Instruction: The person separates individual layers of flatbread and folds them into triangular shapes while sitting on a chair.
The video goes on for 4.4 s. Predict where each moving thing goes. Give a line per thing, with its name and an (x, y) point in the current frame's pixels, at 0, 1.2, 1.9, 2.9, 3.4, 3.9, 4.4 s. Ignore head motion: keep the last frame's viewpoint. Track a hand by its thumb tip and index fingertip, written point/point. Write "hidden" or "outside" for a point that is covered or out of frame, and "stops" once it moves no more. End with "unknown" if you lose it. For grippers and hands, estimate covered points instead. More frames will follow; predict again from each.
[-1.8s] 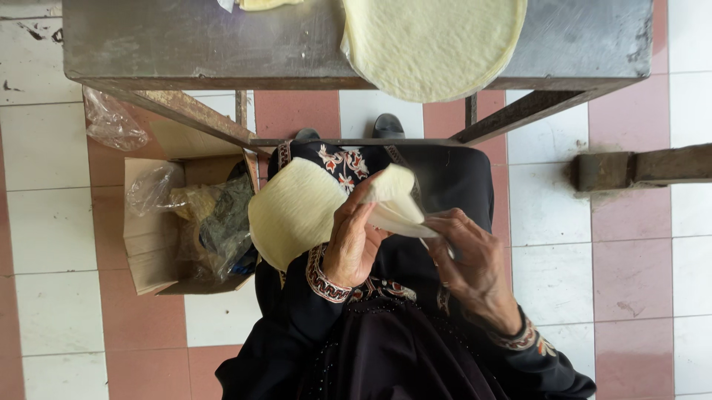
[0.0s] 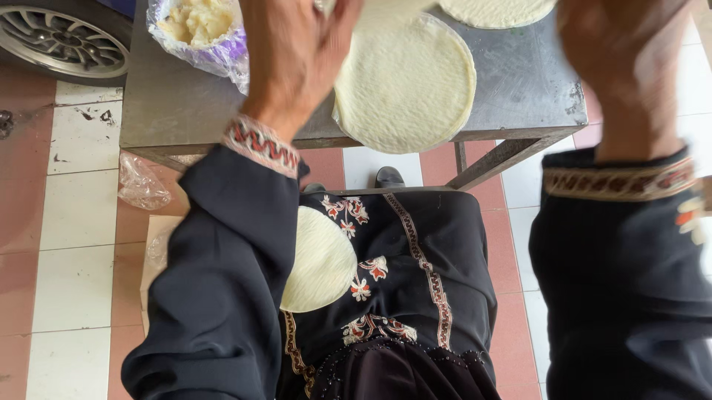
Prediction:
thin round flatbread sheet: (314, 259) (295, 250) (291, 238) (303, 238) (307, 237) (308, 236) (320, 244)
left hand: (352, 26)/(349, 31) (268, 244)/(264, 233) (281, 244)/(289, 231) (305, 247)/(299, 230) (298, 247)/(297, 230) (305, 241)/(306, 242) (301, 246)/(295, 232)
right hand: (516, 43)/(512, 34) (325, 232)/(329, 220) (299, 251)/(300, 236) (323, 237)/(315, 241) (328, 239)/(328, 238) (327, 243)/(329, 234) (348, 230)/(346, 224)

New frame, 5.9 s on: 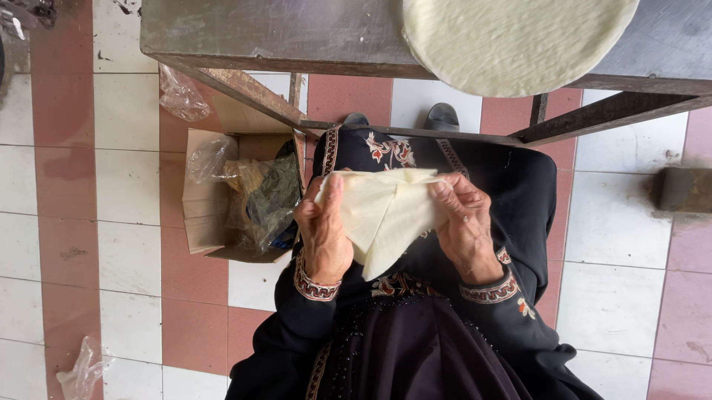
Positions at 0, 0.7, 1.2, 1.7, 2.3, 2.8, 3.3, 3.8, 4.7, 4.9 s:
thin round flatbread sheet: (373, 211) (366, 210) (391, 220) (354, 211) (328, 196) (341, 194) (309, 184) (369, 200) outside hidden
thin round flatbread sheet: (403, 222) (408, 226) (411, 234) (424, 226) (467, 190) outside hidden hidden hidden hidden
left hand: (337, 187)/(351, 184) (331, 187)/(331, 182) (394, 206)/(390, 189) (317, 185)/(328, 194) (280, 182)/(284, 178) (315, 195)/(310, 173) (306, 180)/(306, 164) (330, 179)/(328, 154) (442, 114)/(458, 103) (427, 108)/(458, 105)
right hand: (437, 184)/(430, 184) (435, 191)/(428, 188) (399, 229)/(398, 207) (443, 188)/(431, 188) (519, 178)/(510, 172) (674, 104)/outside (441, 116)/(451, 44) (427, 195)/(423, 196) outside (480, 32)/(464, 16)

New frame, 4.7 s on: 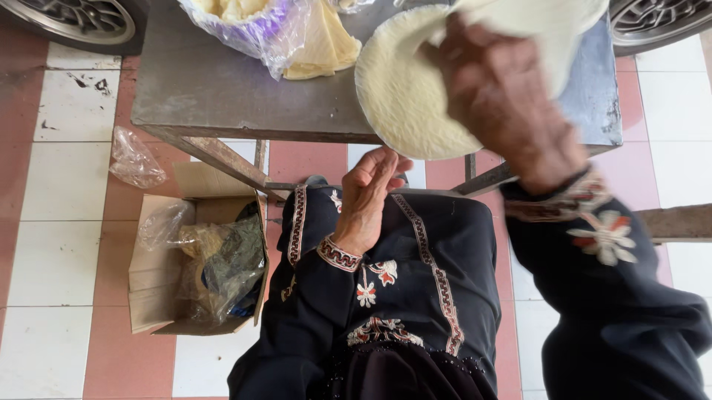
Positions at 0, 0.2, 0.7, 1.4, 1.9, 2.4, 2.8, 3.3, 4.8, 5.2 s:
thick stack of round flatbreads: (417, 87) (417, 87) (445, 70) (375, 196) (303, 246) (305, 236) (310, 231) (332, 219) (289, 205) (289, 199)
left hand: (390, 158)/(400, 152) (379, 153)/(400, 152) (386, 150)/(400, 139) (306, 204)/(334, 190) (272, 255)/(285, 243) (281, 254)/(282, 237) (290, 241)/(274, 215) (341, 217)/(319, 217) (364, 184)/(327, 166) (360, 181)/(329, 160)
right hand: (463, 59)/(441, 50) (410, 101)/(398, 91) (430, 149)/(425, 116) (370, 270)/(358, 243) (344, 229)/(348, 217) (344, 225)/(336, 221) (340, 217)/(336, 210) (304, 274)/(299, 244) (325, 256)/(321, 243) (314, 276)/(316, 248)

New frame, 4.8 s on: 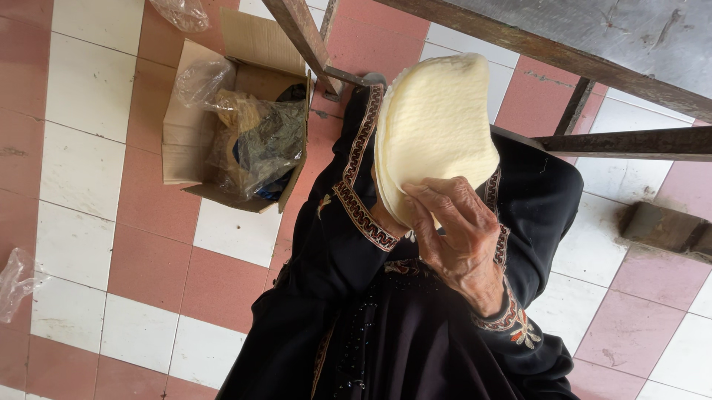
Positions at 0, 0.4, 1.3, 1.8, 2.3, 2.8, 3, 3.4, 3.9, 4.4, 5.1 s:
thick stack of round flatbreads: (434, 136) (434, 129) (372, 191) (367, 183) (370, 172) (369, 172) (369, 172) (369, 173) (369, 175) (367, 176) (376, 172)
left hand: (480, 120)/(436, 78) (478, 115)/(438, 70) (337, 170)/(349, 158) (334, 175)/(331, 146) (345, 226)/(335, 185) (357, 233)/(358, 224) (355, 235)/(356, 224) (348, 231)/(349, 222) (340, 234)/(341, 223) (344, 183)/(320, 148) (339, 165)/(336, 151)
right hand: (408, 199)/(409, 183) (385, 217)/(401, 187) (415, 177)/(414, 168) (410, 180)/(409, 158) (418, 181)/(422, 158) (417, 184)/(418, 164) (417, 184)/(417, 165) (418, 185)/(416, 168) (417, 188)/(418, 165) (408, 182)/(408, 167) (415, 178)/(417, 157)

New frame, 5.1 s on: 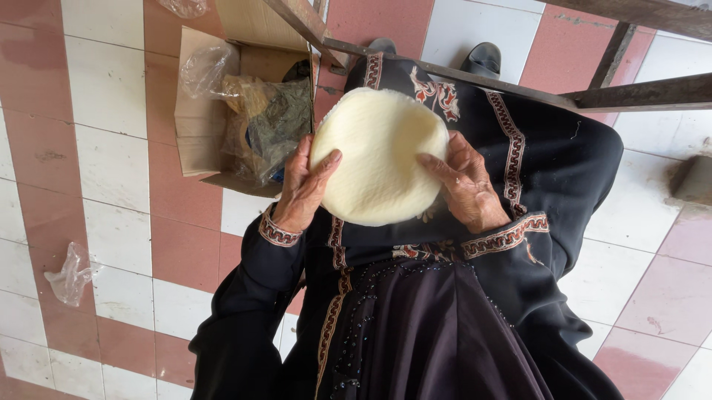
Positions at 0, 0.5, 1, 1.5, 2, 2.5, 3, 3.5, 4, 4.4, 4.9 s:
thick stack of round flatbreads: (379, 157) (384, 158) (399, 154) (632, 29) hidden hidden hidden hidden hidden hidden hidden
thin stack of round flatbreads: hidden hidden hidden outside outside outside outside outside outside (648, 207) (591, 193)
left hand: (338, 153)/(336, 138) (341, 163)/(336, 142) (331, 157)/(340, 133) (452, 42)/outside unknown
right hand: (420, 161)/(422, 137) (424, 173)/(427, 134) (450, 179)/(460, 132) (703, 66)/outside unknown

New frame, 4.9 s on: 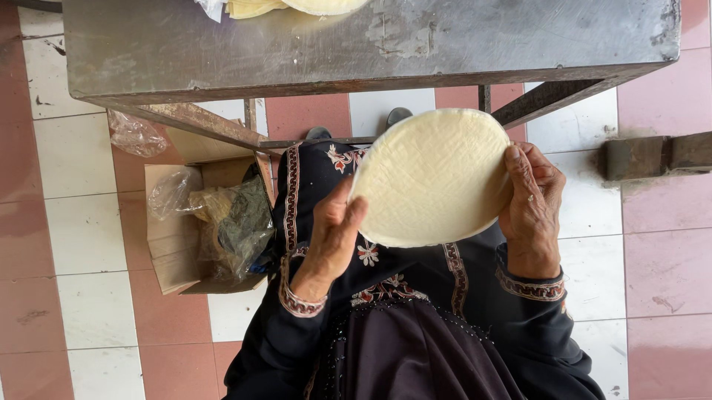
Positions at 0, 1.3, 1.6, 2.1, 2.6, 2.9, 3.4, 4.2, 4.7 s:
thin stack of round flatbreads: (432, 178) (445, 233) (444, 229) (436, 219) (436, 206) (425, 201) (425, 203) (413, 214) (399, 222)
left hand: (364, 199)/(369, 166) (402, 208)/(415, 196) (406, 208)/(414, 203) (400, 204)/(408, 204) (423, 221)/(423, 215) (418, 221)/(417, 215) (412, 221)/(411, 216) (390, 221)/(387, 216) (390, 225)/(387, 210)
right hand: (517, 148)/(504, 153) (471, 204)/(467, 195) (458, 200)/(457, 186) (436, 189)/(458, 157) (424, 246)/(437, 214) (433, 231)/(433, 224) (429, 232)/(435, 230) (444, 223)/(442, 212) (411, 239)/(412, 231)

